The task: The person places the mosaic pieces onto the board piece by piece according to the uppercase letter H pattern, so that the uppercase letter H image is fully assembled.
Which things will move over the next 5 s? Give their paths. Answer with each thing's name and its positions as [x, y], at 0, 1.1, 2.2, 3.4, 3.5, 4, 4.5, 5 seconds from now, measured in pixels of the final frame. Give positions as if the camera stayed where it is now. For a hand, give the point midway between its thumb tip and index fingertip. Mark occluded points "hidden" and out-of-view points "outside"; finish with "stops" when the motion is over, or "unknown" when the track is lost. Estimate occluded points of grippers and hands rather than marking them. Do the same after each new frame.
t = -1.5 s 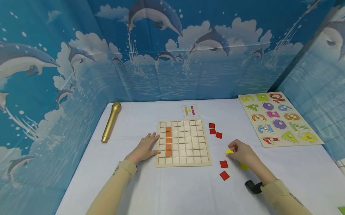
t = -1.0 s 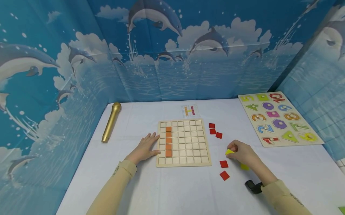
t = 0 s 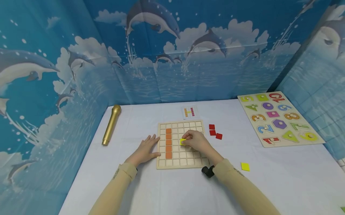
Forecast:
yellow square tile: [183, 142] [175, 143] stops
right hand: [188, 141] [180, 142] [229, 147] [247, 162] [246, 163] [247, 165] [248, 167] [247, 168]

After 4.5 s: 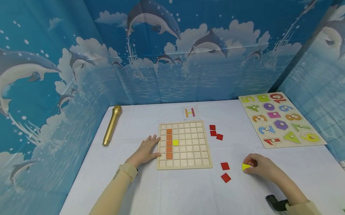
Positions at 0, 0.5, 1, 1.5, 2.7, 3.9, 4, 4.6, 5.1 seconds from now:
yellow square tile: [246, 167] [246, 168] [238, 160] [206, 143] [182, 142] stops
right hand: [249, 168] [248, 169] [240, 162] [209, 145] [188, 141] [221, 133] [224, 133] [225, 134] [224, 136]

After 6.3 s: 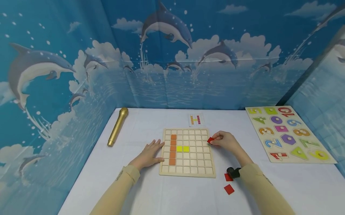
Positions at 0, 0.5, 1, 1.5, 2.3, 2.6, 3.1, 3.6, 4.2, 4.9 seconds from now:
red square tile: [211, 140] [194, 135] [192, 136] stops
right hand: [217, 140] [201, 135] [197, 136] [197, 136] [220, 127] [224, 127] [224, 129] [221, 133] stops

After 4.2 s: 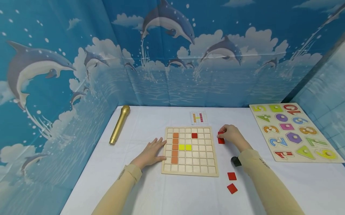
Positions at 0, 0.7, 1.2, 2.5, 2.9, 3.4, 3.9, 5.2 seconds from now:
red square tile: [221, 133] [222, 130] [202, 138] [195, 141] stops
right hand: [224, 135] [224, 133] [206, 135] [200, 141] [201, 141] [216, 134] [225, 135] [225, 141]

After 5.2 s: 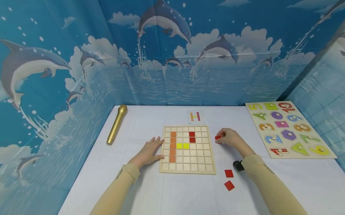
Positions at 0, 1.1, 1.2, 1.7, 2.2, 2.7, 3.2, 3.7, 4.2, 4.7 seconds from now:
red square tile: [218, 137] [198, 142] [196, 144] [193, 145] stops
right hand: [222, 139] [204, 141] [202, 142] [198, 144] [198, 145] [209, 144] [227, 160] [233, 167] stops

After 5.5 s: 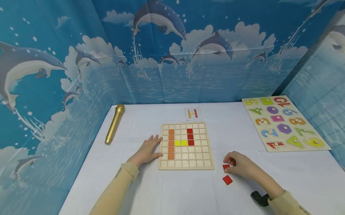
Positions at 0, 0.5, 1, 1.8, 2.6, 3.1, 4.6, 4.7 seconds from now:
red square tile: [226, 167] [227, 167] [227, 168] [208, 153] [192, 149] stops
right hand: [230, 167] [230, 169] [231, 170] [213, 154] [197, 148] [196, 149] [230, 176] [230, 176]

